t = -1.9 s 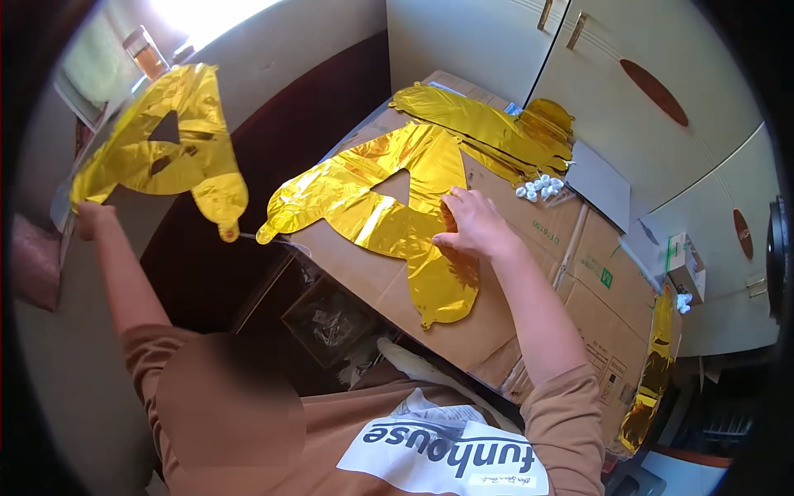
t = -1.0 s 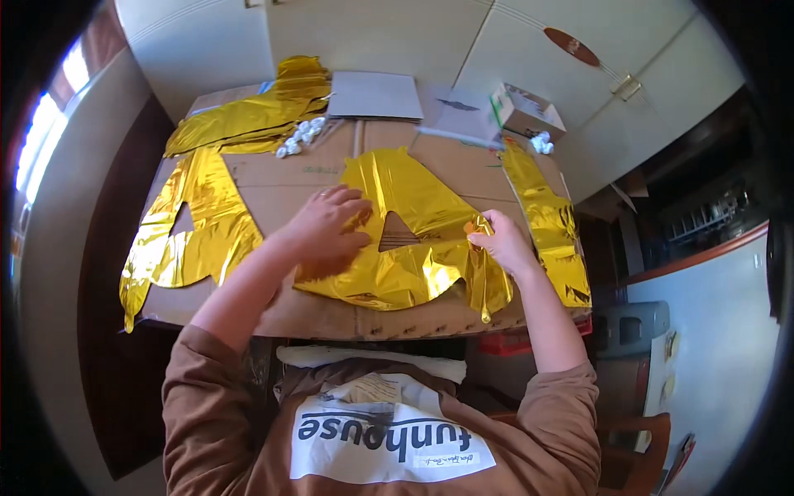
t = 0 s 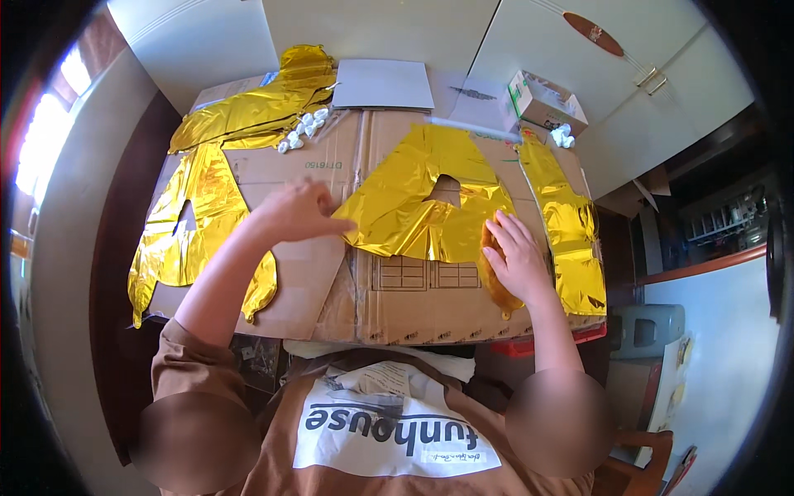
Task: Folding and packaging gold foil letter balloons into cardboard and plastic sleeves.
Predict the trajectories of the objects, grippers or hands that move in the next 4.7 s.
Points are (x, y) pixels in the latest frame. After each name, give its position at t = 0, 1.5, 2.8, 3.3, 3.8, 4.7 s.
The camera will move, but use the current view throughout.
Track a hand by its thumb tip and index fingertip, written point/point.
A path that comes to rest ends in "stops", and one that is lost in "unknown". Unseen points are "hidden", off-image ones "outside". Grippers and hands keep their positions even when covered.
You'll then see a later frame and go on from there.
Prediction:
gold foil letter A balloon: (437, 208) (345, 233) stops
gold foil balloon with red valve dot: (562, 223) (575, 231) (697, 404) (614, 204) (416, 220) (409, 221)
left hand: (344, 214)/(323, 199) (424, 185)/(432, 164) (553, 266)/(558, 233) (548, 193)/(565, 191) (378, 284)/(390, 275) (322, 93)/(316, 92)
right hand: (488, 250)/(491, 223) (530, 156)/(543, 163) unknown

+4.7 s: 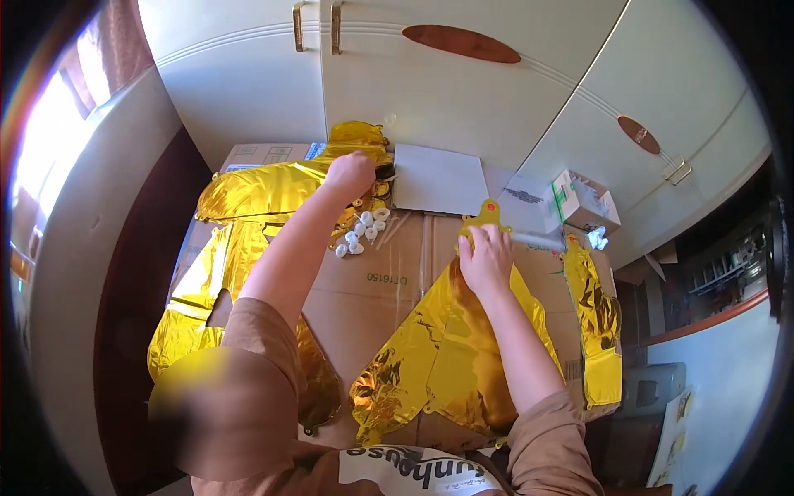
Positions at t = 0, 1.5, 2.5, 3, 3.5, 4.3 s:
gold foil balloon with red valve dot: (465, 335) (494, 313) stops
long gold foil letter balloon: (285, 188) (285, 189) (284, 190) (283, 191) (285, 189) (310, 162)
left hand: (372, 176)/(366, 173) (367, 179)/(366, 178) (351, 163)/(349, 151) (360, 155)/(348, 157) (367, 162)/(360, 146) (288, 114)/(283, 124)
right hand: (462, 238)/(468, 228) (390, 185)/(388, 173) (373, 165)/(381, 174) (376, 163)/(378, 167) (369, 159)/(374, 164) (353, 191)/(355, 184)

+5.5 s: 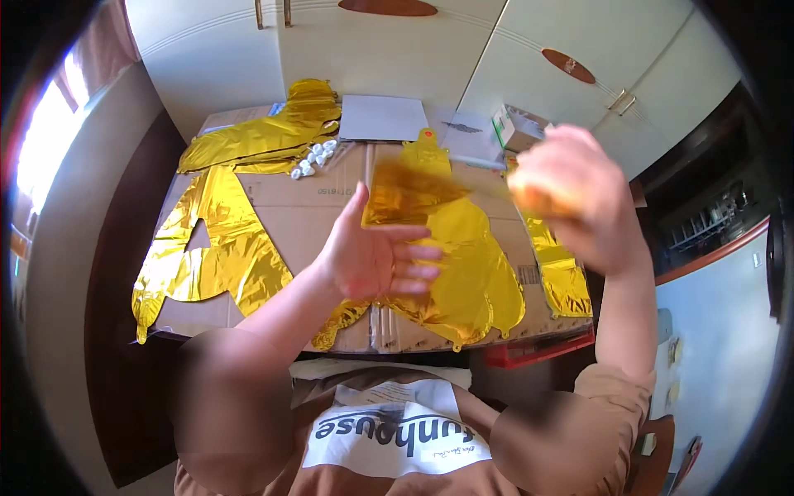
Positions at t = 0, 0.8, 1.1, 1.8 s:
long gold foil letter balloon: (447, 192) (424, 237) (428, 243) (431, 255)
left hand: (363, 178)/(431, 230) (381, 178)/(380, 161) (391, 227)/(395, 211) (396, 269)/(407, 247)
right hand: (529, 201)/(528, 186) (450, 317)/(450, 306) (448, 316)/(446, 305) (475, 350)/(469, 355)

